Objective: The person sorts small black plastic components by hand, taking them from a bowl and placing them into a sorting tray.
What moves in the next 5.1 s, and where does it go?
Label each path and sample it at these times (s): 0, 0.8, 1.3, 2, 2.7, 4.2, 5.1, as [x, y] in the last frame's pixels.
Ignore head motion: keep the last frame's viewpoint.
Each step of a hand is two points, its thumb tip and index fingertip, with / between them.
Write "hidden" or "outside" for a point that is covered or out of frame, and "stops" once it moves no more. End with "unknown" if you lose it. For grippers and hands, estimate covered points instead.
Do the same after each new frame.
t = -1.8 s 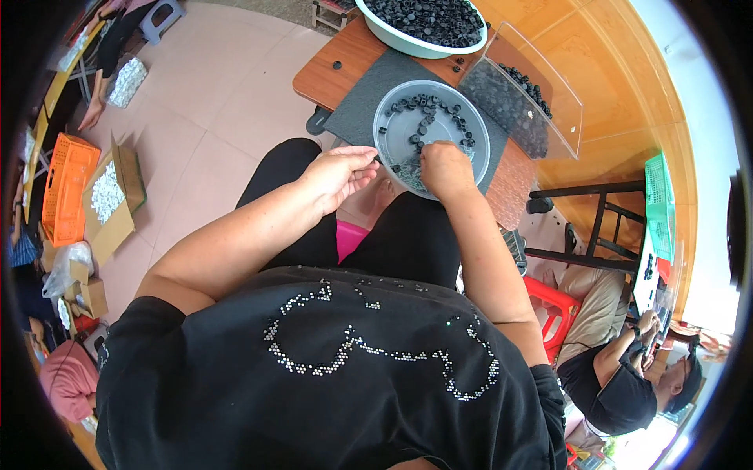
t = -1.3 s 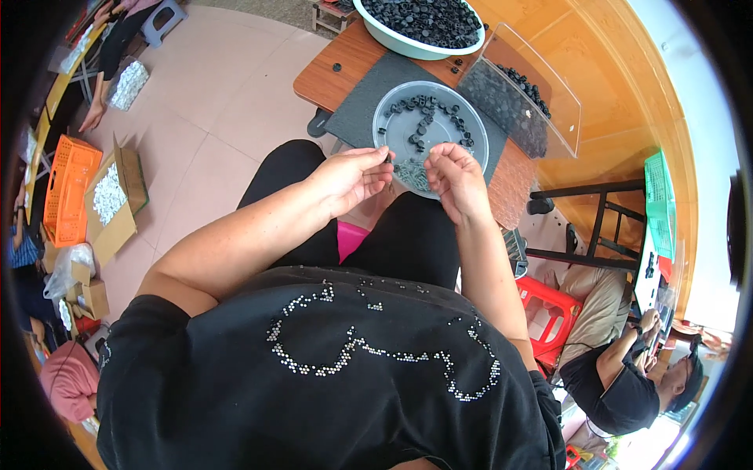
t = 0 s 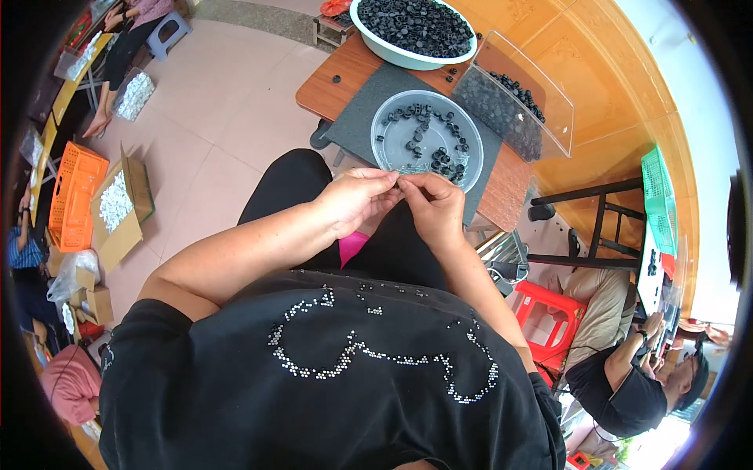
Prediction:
small black plastic cap: [398, 181] hidden hidden [402, 165] [410, 173] [419, 175] [425, 173]
small black plastic part: hidden [419, 138] [408, 159] [432, 166] [428, 176] [422, 180] [428, 176]
left hand: [395, 170]/[403, 175] [376, 174]/[386, 173] [394, 153]/[402, 152] [398, 160]/[409, 153] [408, 162]/[414, 160] [414, 165]/[423, 163] [418, 171]/[432, 161]
right hand: [407, 184]/[405, 176] [424, 136]/[425, 128] [416, 160]/[415, 153] [431, 173]/[434, 166] [432, 182]/[435, 168] [428, 186]/[436, 182] [432, 185]/[439, 177]

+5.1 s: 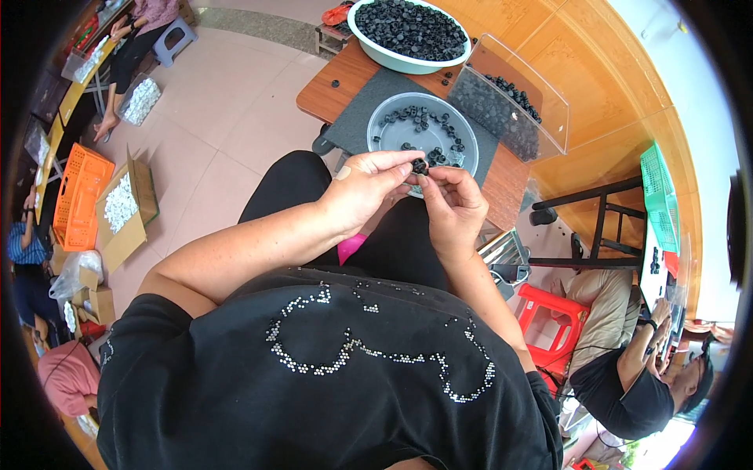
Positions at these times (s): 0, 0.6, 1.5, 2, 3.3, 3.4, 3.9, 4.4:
small black plastic cap: [419, 167] [420, 170] [407, 179] [421, 174] hidden hidden hidden hidden
small black plastic part: [421, 169] [422, 172] [408, 180] [422, 177] hidden hidden hidden hidden
left hand: [411, 164]/[426, 155] [418, 175]/[430, 160] [403, 176]/[417, 175] [408, 180]/[425, 164] [384, 174]/[394, 170] [383, 164]/[393, 164] [376, 161]/[382, 159] [379, 167]/[386, 166]
right hand: [425, 178]/[433, 170] [426, 181]/[434, 176] [407, 186]/[410, 170] [419, 184]/[427, 160] [433, 149]/[436, 145] [409, 163]/[411, 157] [421, 157]/[427, 160] [433, 145]/[431, 142]

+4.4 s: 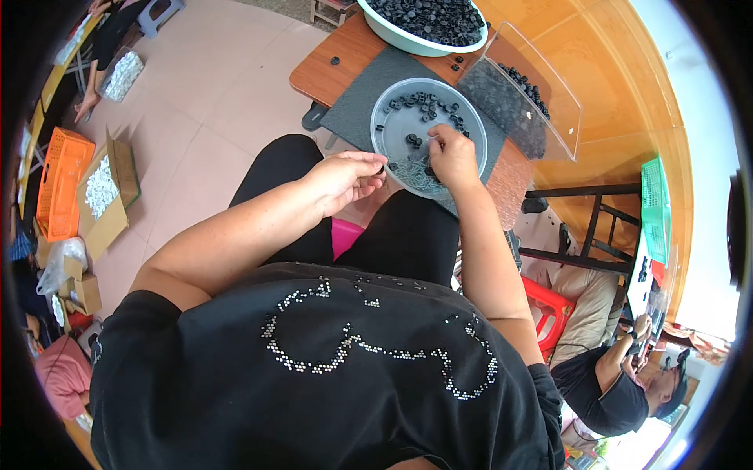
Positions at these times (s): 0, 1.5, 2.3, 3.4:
small black plastic cap: [382, 172] hidden [415, 179] [412, 174]
small black plastic part: [432, 137] hidden [395, 195] [391, 195]
left hand: [381, 161]/[387, 159] [396, 164]/[402, 167] [410, 167]/[419, 173] [406, 168]/[423, 159]
right hand: [439, 137]/[437, 133] [425, 183]/[422, 173] [433, 174]/[434, 170] [418, 183]/[423, 169]

